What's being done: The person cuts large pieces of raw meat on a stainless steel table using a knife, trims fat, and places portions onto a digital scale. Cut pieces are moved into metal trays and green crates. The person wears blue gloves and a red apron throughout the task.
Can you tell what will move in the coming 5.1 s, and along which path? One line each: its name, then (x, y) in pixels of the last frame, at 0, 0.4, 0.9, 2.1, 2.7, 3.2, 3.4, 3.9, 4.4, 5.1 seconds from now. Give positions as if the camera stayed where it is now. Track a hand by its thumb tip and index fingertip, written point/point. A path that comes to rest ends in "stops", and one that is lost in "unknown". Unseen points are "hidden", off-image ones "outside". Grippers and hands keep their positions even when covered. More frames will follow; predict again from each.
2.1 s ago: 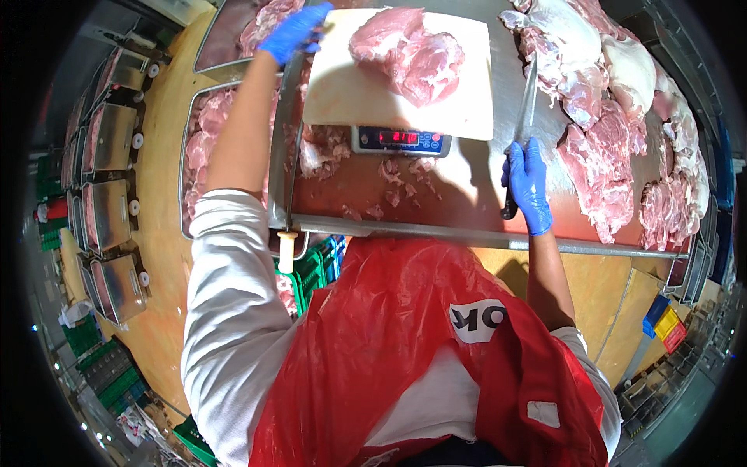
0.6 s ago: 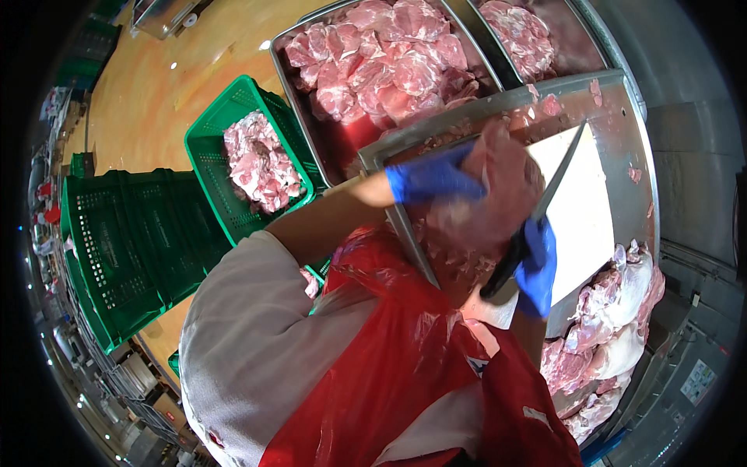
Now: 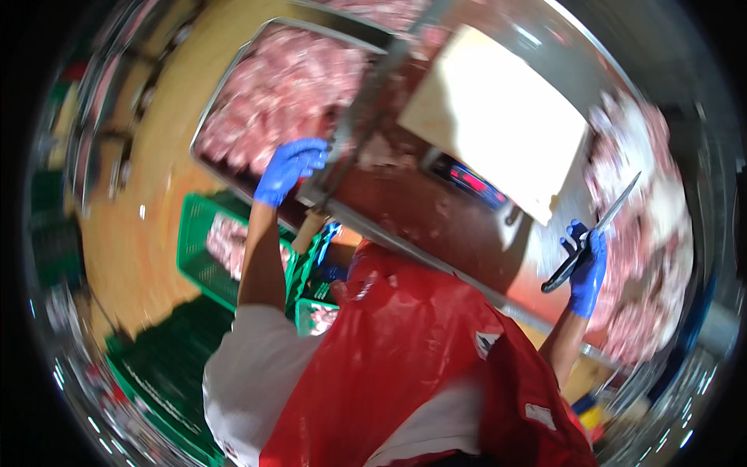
black-handled butcher knife: (594, 233) (584, 333) (609, 303) (605, 295) (592, 292) (579, 303) (579, 310) (580, 307) (574, 296) (577, 294)
large slab of raw meat: (624, 257) (624, 257) (611, 279) (601, 275) (601, 274) (596, 271) (609, 276) (608, 266) (610, 277) (602, 276)
left hand: (312, 156)/(322, 147) (531, 282)/(547, 271) (581, 254)/(598, 233) (535, 269)/(560, 236) (567, 232)/(588, 226) (594, 214)/(607, 205) (541, 294)/(557, 270) (564, 254)/(576, 241) (559, 290)/(564, 288) (577, 262)/(571, 261)
right hand: (596, 232)/(586, 227) (586, 330)/(582, 324) (611, 300)/(607, 298) (605, 293)/(603, 288) (591, 292)/(587, 284) (574, 306)/(569, 304) (575, 311)/(572, 309) (581, 306)/(576, 302) (570, 299)/(566, 300) (575, 297)/(570, 298)

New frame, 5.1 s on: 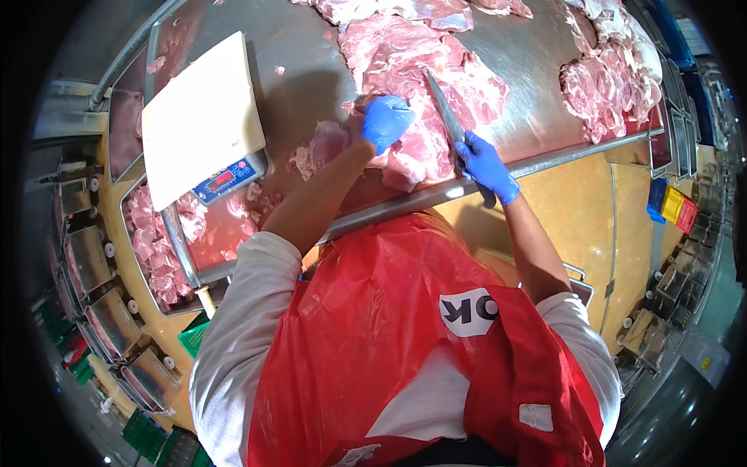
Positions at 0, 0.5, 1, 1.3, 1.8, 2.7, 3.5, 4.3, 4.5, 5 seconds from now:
black-handled butcher knife: (458, 138) (453, 133) (489, 207) (471, 164) (392, 139) (395, 168) (450, 259) (378, 202) (432, 176) (470, 91)
large slab of raw meat: (423, 99) (424, 97) (417, 122) (401, 129) (405, 118) (397, 135) (388, 149) (384, 141) (383, 142) (395, 115)
left hand: (412, 112)/(406, 118) (411, 109)/(402, 116) (377, 133)/(373, 137) (372, 143)/(371, 144) (371, 135)/(368, 137) (377, 200)/(368, 181) (329, 213)/(329, 195) (305, 160)/(303, 159) (321, 183)/(311, 159) (390, 172)/(385, 140)
right hand: (456, 144)/(456, 149) (452, 138)/(455, 143) (498, 215)/(508, 216) (471, 180)/(466, 163) (387, 147)/(393, 146) (396, 178)/(402, 170) (452, 259)/(454, 251) (372, 208)/(377, 198) (425, 188)/(430, 194) (461, 90)/(460, 94)

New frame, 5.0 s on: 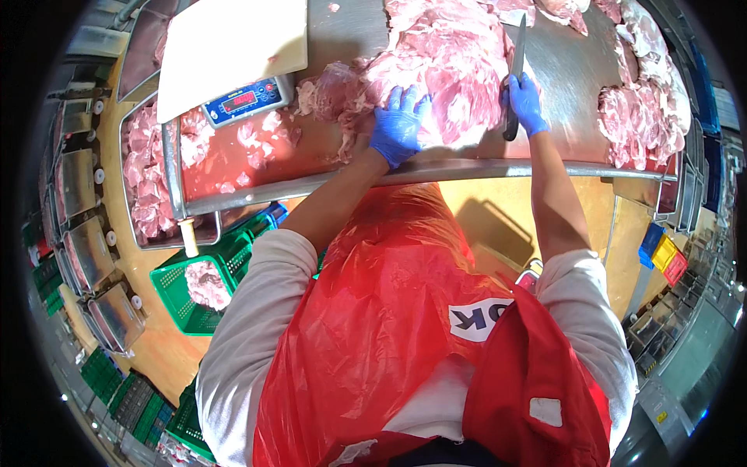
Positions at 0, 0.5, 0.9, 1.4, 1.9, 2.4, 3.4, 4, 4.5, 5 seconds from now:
black-handled butcher knife: (516, 79) (463, 142) (461, 132) (419, 113) (479, 192) (413, 114) (465, 171) (446, 145) (414, 123) (440, 122)
large slab of raw meat: (441, 79) (453, 74) (453, 72) (447, 75) (454, 84) (447, 88) (451, 87) (436, 75) (442, 69) (416, 80)
fatty flap of raw meat: hidden hidden hidden hidden hidden (368, 135) (382, 144) (356, 158) (334, 162) (358, 192)
left hand: (421, 135)/(425, 102) (426, 138)/(427, 126) (418, 130)/(417, 116) (396, 148)/(393, 137) (386, 119)/(382, 108) (379, 94)/(369, 91) (368, 134)/(361, 133) (361, 95)/(348, 107) (321, 90)/(307, 93) (306, 120)/(325, 111)
right hand: (508, 76)/(506, 80) (465, 150)/(467, 145) (467, 143)/(470, 140) (423, 126)/(429, 122) (480, 200)/(484, 193) (409, 120)/(418, 114) (471, 181)/(468, 169) (428, 145)/(408, 134) (419, 133)/(410, 135) (426, 141)/(403, 150)

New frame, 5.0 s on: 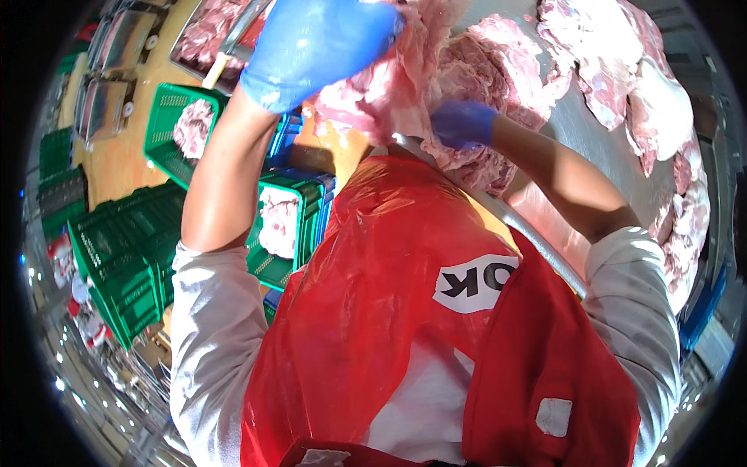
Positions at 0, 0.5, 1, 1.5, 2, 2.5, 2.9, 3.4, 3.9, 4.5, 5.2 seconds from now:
black-handled butcher knife: (482, 131) (502, 147) (559, 170) (541, 190) (528, 175) (560, 144) (524, 187) (505, 193) (444, 120) (464, 68) (570, 215)
large slab of raw meat: (488, 93) (492, 93) (517, 118) (491, 122) (500, 121) (490, 142) (496, 130) (479, 104) (479, 104) (479, 104) (498, 114)
fatty flap of raw meat: (385, 82) (492, 142) (561, 167) (528, 161) (544, 180) (540, 144) (551, 102) (313, 62) (126, 240) (228, 251) hidden
left hand: (395, 0)/(413, 7) (516, 23)/(500, 50) (592, 78)/(582, 91) (565, 65)/(557, 72) (584, 64)/(571, 69) (642, 12)/(624, 12) outside unknown
right hand: (458, 138)/(435, 132) (510, 156)/(506, 157) (563, 179)/(556, 176) (541, 196)/(519, 191) (529, 181)/(533, 179) (572, 164)/(563, 161) (522, 191)/(518, 193) (504, 194)/(514, 199) (448, 121)/(454, 129) (462, 65)/(466, 76) (570, 208)/(563, 214)

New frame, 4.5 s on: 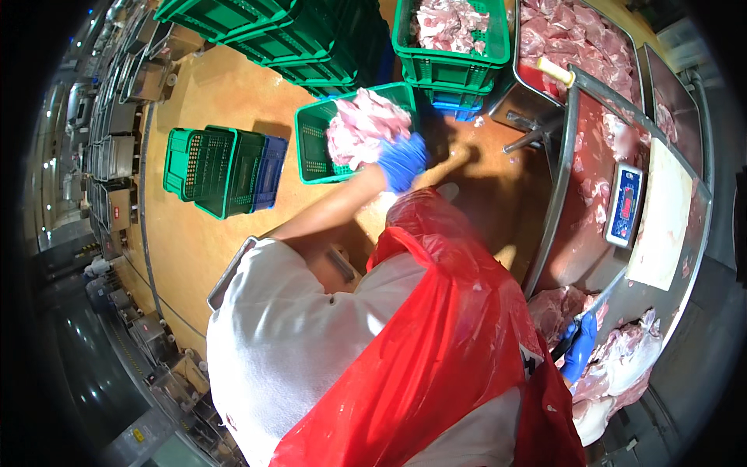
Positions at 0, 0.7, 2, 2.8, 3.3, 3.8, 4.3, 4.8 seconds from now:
black-handled butcher knife: (587, 315) (500, 405) (507, 360) (497, 387) (533, 370) (584, 344) (558, 355) (507, 371)
large slab of raw meat: (560, 315) (553, 333) (541, 335) (547, 342) (548, 342) (545, 344) (557, 361) (566, 364)
left hand: (413, 162)/(426, 146) (520, 342)/(556, 315) (573, 326)/(580, 320) (577, 325)/(577, 317) (572, 325)/(569, 317) (570, 333)/(573, 321) (572, 348)/(573, 339) (580, 333)/(586, 329)
right hand: (589, 315)/(581, 318) (504, 403)/(498, 400) (506, 362)/(500, 358) (499, 382)/(496, 381) (531, 369)/(528, 370) (580, 346)/(577, 348) (547, 360)/(549, 358) (501, 378)/(504, 376)

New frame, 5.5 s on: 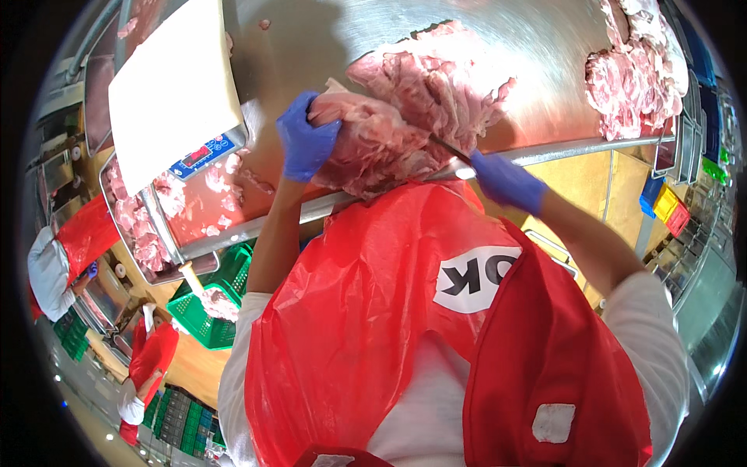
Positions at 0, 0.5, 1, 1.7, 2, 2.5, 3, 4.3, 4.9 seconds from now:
black-handled butcher knife: (469, 161) (440, 69) (481, 139) (443, 95) (456, 148) (439, 130) (441, 119) (466, 197) (517, 127)
large slab of raw meat: (432, 91) (422, 45) (419, 56) stops
thick lean cut of raw meat: (368, 142) (384, 129) (399, 140) (409, 144) (400, 149) (391, 156) (399, 155) (402, 169) (166, 187)
left hand: (336, 112)/(325, 101) (317, 87)/(318, 80) (383, 113)/(377, 98) (411, 128)/(393, 109) (394, 111)/(378, 94) (401, 137)/(387, 133) (409, 137)/(401, 112) (367, 186)/(378, 137) unknown
right hand: (479, 172)/(474, 162) (439, 77)/(444, 75) (484, 149)/(486, 141) (446, 109)/(444, 102) (463, 169)/(464, 155) (440, 147)/(441, 138) (441, 137)/(436, 123) (452, 186)/(452, 191) (510, 127)/(508, 132)

